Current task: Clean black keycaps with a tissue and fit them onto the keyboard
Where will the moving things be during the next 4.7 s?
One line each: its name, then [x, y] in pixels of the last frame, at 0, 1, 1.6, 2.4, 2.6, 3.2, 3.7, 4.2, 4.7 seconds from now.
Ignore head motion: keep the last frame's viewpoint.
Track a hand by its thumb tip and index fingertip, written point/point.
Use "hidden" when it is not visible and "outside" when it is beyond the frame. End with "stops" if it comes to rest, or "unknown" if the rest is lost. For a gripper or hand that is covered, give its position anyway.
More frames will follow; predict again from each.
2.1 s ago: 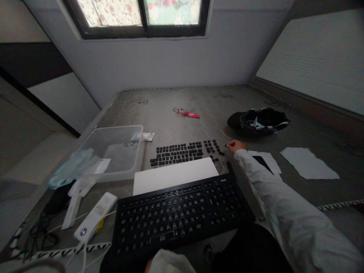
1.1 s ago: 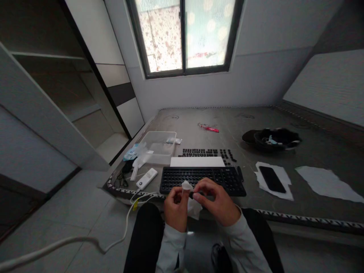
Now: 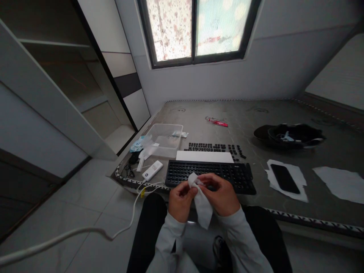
crumpled white tissue: [201, 200] [195, 202] [194, 202] [197, 205] [199, 204] [197, 201] [197, 201] [189, 195] [192, 196]
left hand: [198, 187]/[198, 184] [193, 183]/[194, 181] [192, 183]/[191, 182] [194, 186]/[195, 184] [195, 187]/[195, 184] [193, 184]/[192, 185] [194, 185]/[194, 184] [187, 183]/[187, 182] [188, 184]/[189, 182]
right hand: [197, 186]/[198, 179] [198, 183]/[193, 178] [194, 186]/[189, 180] [195, 184]/[192, 180] [196, 182]/[193, 180] [195, 182]/[192, 181] [195, 182]/[196, 185] [190, 190]/[186, 179] [190, 186]/[189, 179]

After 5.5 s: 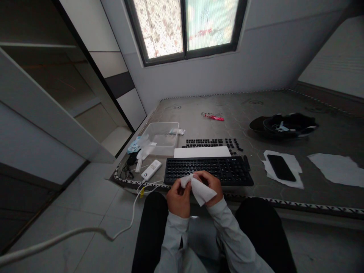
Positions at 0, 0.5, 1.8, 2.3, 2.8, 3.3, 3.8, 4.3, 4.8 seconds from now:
crumpled white tissue: [200, 190] [200, 192] [191, 194] [193, 196] [190, 192] stops
left hand: [191, 182]/[190, 180] [189, 184]/[189, 182] [187, 185]/[188, 185] [188, 186]/[191, 186] [187, 183]/[187, 182] [186, 183]/[186, 181] [186, 180]/[185, 178] stops
right hand: [193, 176]/[191, 177] [192, 180]/[192, 178] [190, 181]/[186, 177] [192, 179]/[188, 178] [190, 180]/[184, 175] [190, 179]/[187, 177] [190, 180]/[186, 175] [190, 180]/[186, 172] [188, 182]/[187, 177]

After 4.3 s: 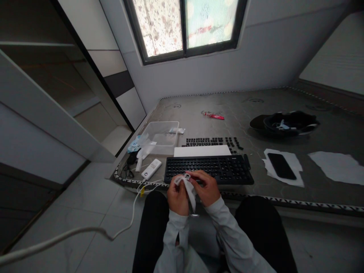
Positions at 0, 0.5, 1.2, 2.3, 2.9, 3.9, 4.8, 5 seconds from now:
small black keycap: [188, 176] [188, 177] [192, 177] [198, 174] [246, 169] [246, 172] [239, 172] [239, 172]
right hand: [190, 179]/[186, 171] [187, 181]/[186, 176] [193, 175]/[194, 177] [200, 173]/[197, 170] [243, 169]/[243, 168] [240, 171]/[240, 170] [238, 173]/[238, 170] [239, 173]/[238, 170]

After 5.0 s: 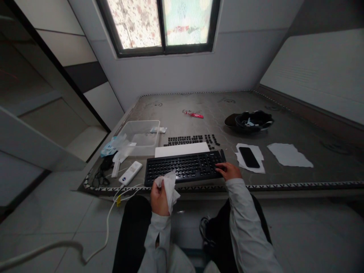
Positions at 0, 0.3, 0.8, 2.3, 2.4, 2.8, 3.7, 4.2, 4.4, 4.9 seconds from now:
crumpled white tissue: [169, 189] [170, 189] [169, 189] [177, 188] [179, 187] [183, 184] [184, 178] [180, 179] [180, 177] [182, 188]
long black keycap: [218, 144] [218, 144] [218, 144] [218, 144] [218, 144] [218, 144] [217, 143] [218, 144] [207, 158] [181, 178]
left hand: [166, 178]/[164, 177] [166, 179]/[166, 178] [166, 178]/[166, 178] [174, 177]/[172, 177] [176, 176]/[174, 176] [182, 173]/[179, 174] [181, 171]/[179, 173] [178, 169]/[176, 170] [176, 170]/[175, 170] [182, 181]/[177, 176]
right hand: [216, 169]/[216, 165] [216, 168]/[216, 165] [216, 167]/[216, 165] [227, 160]/[222, 163] unknown

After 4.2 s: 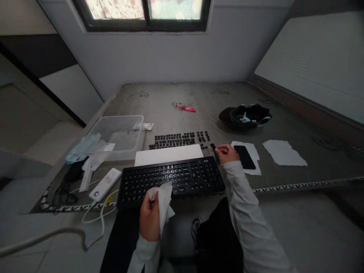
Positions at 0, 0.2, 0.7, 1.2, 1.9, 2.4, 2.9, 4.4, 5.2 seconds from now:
crumpled white tissue: [164, 203] [163, 207] [162, 235] [165, 233] [167, 231] [160, 231] [166, 232] [160, 225] [154, 218]
long black keycap: [213, 147] [200, 171] [163, 215] hidden hidden hidden hidden hidden hidden
left hand: [161, 191]/[160, 188] [156, 199]/[157, 194] [162, 228]/[156, 210] [155, 222]/[157, 217] [165, 226]/[158, 211] [153, 219]/[158, 213] [164, 222]/[162, 208] [152, 218]/[163, 211] [142, 214]/[151, 200]
right hand: [216, 149]/[218, 148] [200, 172]/[198, 166] [167, 225]/[164, 217] [168, 228]/[161, 216] [164, 236]/[162, 214] [165, 231]/[161, 219] [166, 224]/[163, 212] [167, 216]/[164, 207] [167, 215]/[165, 208]

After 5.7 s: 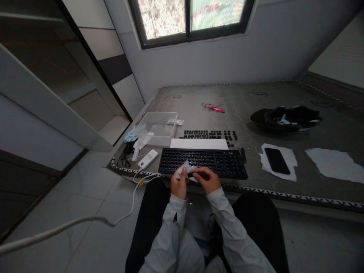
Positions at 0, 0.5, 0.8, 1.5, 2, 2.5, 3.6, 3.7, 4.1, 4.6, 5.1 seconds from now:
crumpled white tissue: [186, 171] [195, 173] [195, 174] [198, 174] [194, 173] [194, 175] [197, 171] [199, 169] [204, 167] [201, 172] [196, 174]
long black keycap: [191, 174] hidden hidden hidden hidden [192, 177] [192, 176] [193, 175] [197, 172] stops
left hand: [185, 167]/[186, 166] [193, 172]/[195, 166] [196, 175]/[194, 171] [199, 177]/[196, 171] [196, 174]/[195, 171] [190, 170]/[189, 171] [194, 175]/[195, 175] [194, 175]/[195, 175] [196, 173]/[194, 173] [197, 175]/[196, 174] [197, 177]/[197, 177]
right hand: [193, 175]/[193, 172] [196, 173]/[198, 170] [198, 173]/[198, 173] [199, 170]/[197, 166] [198, 172]/[198, 170] [193, 178]/[192, 167] [199, 172]/[198, 168] [201, 171]/[201, 169] [209, 169]/[212, 171] [201, 170]/[203, 171] [200, 170]/[196, 169]

